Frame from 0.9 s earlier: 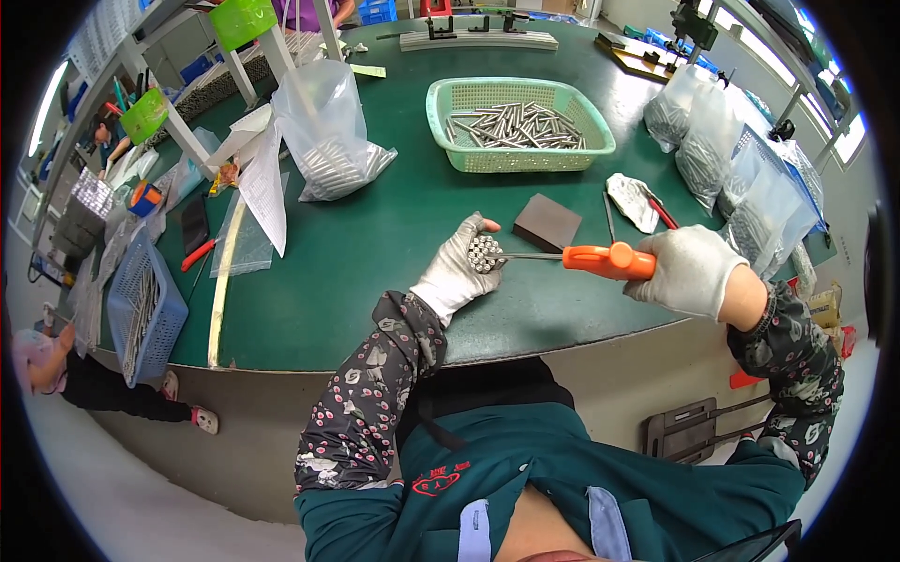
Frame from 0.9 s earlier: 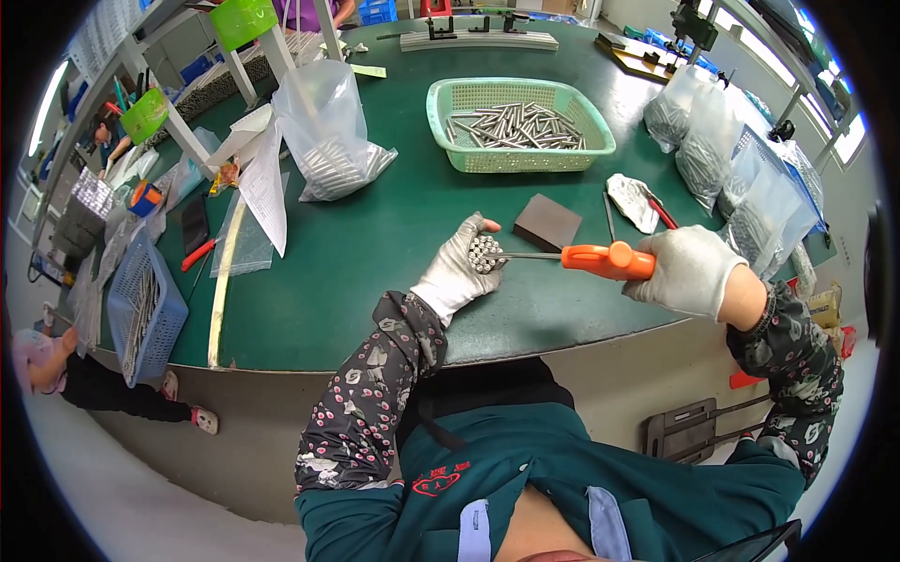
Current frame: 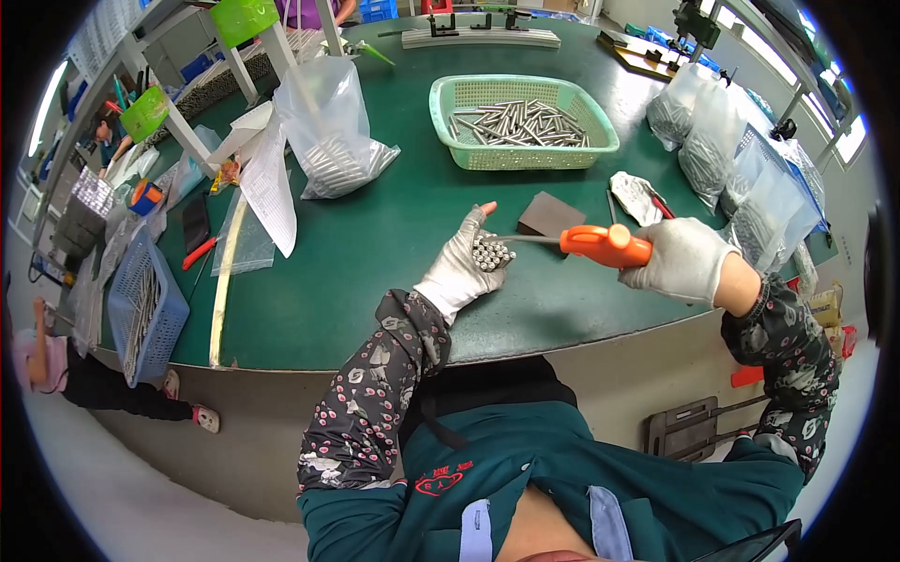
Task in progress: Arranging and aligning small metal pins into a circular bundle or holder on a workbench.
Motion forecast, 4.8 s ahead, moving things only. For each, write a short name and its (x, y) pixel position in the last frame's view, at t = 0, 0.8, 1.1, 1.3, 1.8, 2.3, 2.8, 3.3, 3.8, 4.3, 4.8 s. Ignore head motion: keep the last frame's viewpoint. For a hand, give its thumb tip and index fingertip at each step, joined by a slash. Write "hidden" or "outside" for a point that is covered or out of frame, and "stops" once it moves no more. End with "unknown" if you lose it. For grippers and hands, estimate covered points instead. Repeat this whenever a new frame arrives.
orange air blow gun: (609, 246) (631, 263) (631, 268) (626, 269) (631, 264) (660, 198) (694, 190) (686, 192) stops
bundle of metal pins: (491, 253) (489, 252) (489, 253) (489, 253) (488, 253) (483, 255) (481, 257) (479, 255) (465, 253) stops
left hand: (506, 279)/(494, 207) (503, 279)/(499, 209) (502, 277)/(498, 211) (502, 279)/(501, 211) (502, 279)/(500, 212) (499, 283)/(497, 214) (498, 287)/(492, 215) (500, 286)/(490, 213) (487, 287)/(472, 203) (499, 291)/(465, 193) (489, 281)/(467, 197)
right hand: (629, 277)/(646, 265) (645, 298)/(662, 286) (645, 302)/(660, 289) (640, 301)/(657, 287) (643, 299)/(658, 284) (661, 210)/(661, 212) (690, 205)/(688, 203) (536, 260)/(530, 228) (471, 268)/(472, 240) (471, 268)/(477, 238) (487, 266)/(479, 245)

